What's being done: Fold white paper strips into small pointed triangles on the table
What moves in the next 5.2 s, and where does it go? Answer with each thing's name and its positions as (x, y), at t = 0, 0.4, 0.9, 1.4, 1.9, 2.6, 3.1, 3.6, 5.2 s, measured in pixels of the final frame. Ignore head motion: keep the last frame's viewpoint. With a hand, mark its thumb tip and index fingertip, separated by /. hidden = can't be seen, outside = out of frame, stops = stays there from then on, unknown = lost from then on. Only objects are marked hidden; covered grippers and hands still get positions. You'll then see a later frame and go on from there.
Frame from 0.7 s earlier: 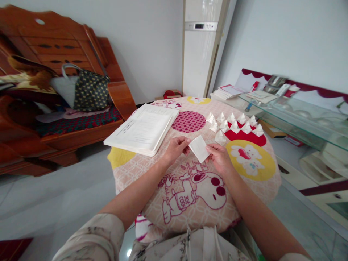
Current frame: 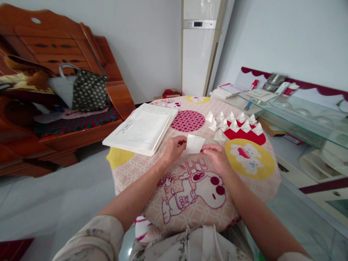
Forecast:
white folding paper: (195, 144) (195, 151) (202, 146) (199, 153) stops
left hand: (189, 145)/(190, 146) (191, 146)/(193, 147) (198, 159)/(204, 155) (187, 157)/(195, 161) (184, 157)/(194, 161) (192, 154)/(190, 154) (191, 153)/(190, 153) (192, 154)/(191, 154) (189, 151)/(189, 151)
right hand: (203, 149)/(203, 149) (202, 149)/(202, 150) (205, 149)/(210, 153) (207, 153)/(204, 148) (202, 159)/(195, 160) (204, 163)/(196, 167) (204, 164)/(199, 170) (203, 163)/(196, 167) (200, 164)/(197, 170)

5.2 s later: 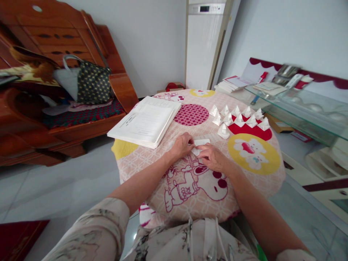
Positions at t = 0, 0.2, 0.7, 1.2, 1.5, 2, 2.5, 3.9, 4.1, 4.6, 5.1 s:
left hand: (192, 144)/(192, 145) (190, 144)/(191, 141) (191, 150)/(196, 139) (180, 144)/(192, 138) (188, 145)/(195, 144) (190, 148)/(196, 147) (191, 150)/(196, 148) (191, 159)/(196, 163) (191, 159)/(196, 164) (190, 158)/(197, 157) (192, 157)/(197, 155)
right hand: (203, 158)/(199, 163) (203, 158)/(199, 163) (203, 158)/(200, 164) (202, 158)/(198, 162) (203, 158)/(200, 163) (198, 156)/(195, 159) (203, 156)/(199, 157) (202, 147)/(201, 150) stops

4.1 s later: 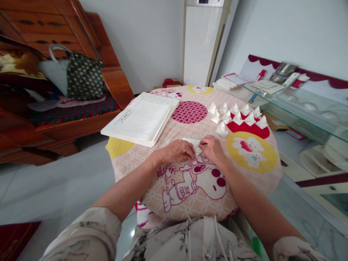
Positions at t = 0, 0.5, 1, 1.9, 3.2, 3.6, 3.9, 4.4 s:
left hand: (190, 158)/(195, 162) (189, 156)/(195, 155) (190, 156)/(196, 154) (192, 158)/(196, 156) (193, 157)/(197, 157) (192, 160)/(200, 156) (193, 160)/(199, 159) (191, 162)/(197, 158)
right hand: (200, 145)/(199, 148) (201, 144)/(200, 148) (200, 144)/(200, 148) (206, 143)/(204, 145) (212, 144)/(209, 144) (203, 148)/(203, 148) (203, 148)/(203, 148) (200, 150)/(199, 146)

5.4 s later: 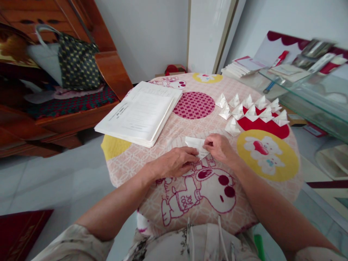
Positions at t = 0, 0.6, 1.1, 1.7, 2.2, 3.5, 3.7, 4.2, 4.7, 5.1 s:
left hand: (193, 167)/(199, 165) (196, 168)/(206, 160) (198, 169)/(202, 161) (197, 168)/(205, 159) stops
right hand: (204, 145)/(205, 149) (205, 145)/(205, 149) (204, 145)/(205, 149) (204, 145)/(205, 149) (211, 147)/(208, 144) (210, 143)/(206, 146) (214, 142)/(208, 143) (221, 138)/(215, 137) stops

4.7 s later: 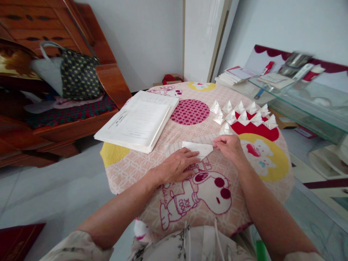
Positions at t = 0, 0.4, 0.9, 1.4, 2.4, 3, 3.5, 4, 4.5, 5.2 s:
white folding paper: (200, 150) (200, 150) (200, 150) (200, 150) (200, 150) (198, 148) (196, 147) (194, 147) (193, 146) (191, 149)
left hand: (196, 173)/(201, 163) (196, 173)/(201, 162) (196, 173)/(201, 162) (196, 173)/(201, 163) (196, 173)/(201, 163) (196, 173)/(202, 162) (196, 173)/(202, 162) (196, 173)/(202, 163) (196, 173)/(202, 164) (183, 148)/(183, 150)
right hand: (217, 143)/(212, 142) (217, 142)/(212, 142) (217, 142)/(212, 141) (218, 141)/(212, 141) (216, 141)/(211, 140) (206, 147)/(203, 146) (204, 147)/(202, 150) (203, 152)/(202, 157) (202, 152)/(201, 158) (196, 157)/(195, 158)

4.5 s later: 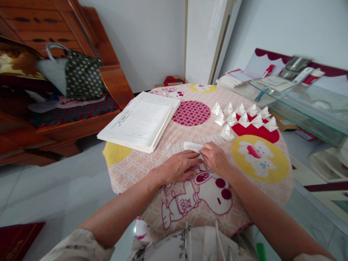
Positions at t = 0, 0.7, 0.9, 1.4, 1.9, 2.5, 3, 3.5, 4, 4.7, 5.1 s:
white folding paper: (195, 147) (192, 150) (197, 153) (199, 153) (198, 151) (199, 150) (196, 152) (197, 153) (201, 146) (204, 146) (206, 145)
left hand: (197, 173)/(204, 164) (184, 149)/(185, 151) (192, 156)/(202, 151) (195, 162)/(199, 154) (194, 163)/(199, 156) (194, 162)/(199, 155) (190, 147)/(191, 143) (197, 148)/(198, 145) (197, 144)/(199, 136) (191, 144)/(193, 137) (191, 139)/(194, 133)
right hand: (203, 153)/(202, 159) (198, 158)/(196, 159) (197, 157)/(197, 160) (206, 150)/(201, 152) (204, 149)/(201, 150) (205, 148)/(203, 149) (199, 152)/(199, 153) (199, 152)/(200, 154) (207, 142)/(211, 143) (210, 144)/(210, 145) (212, 143)/(211, 144)

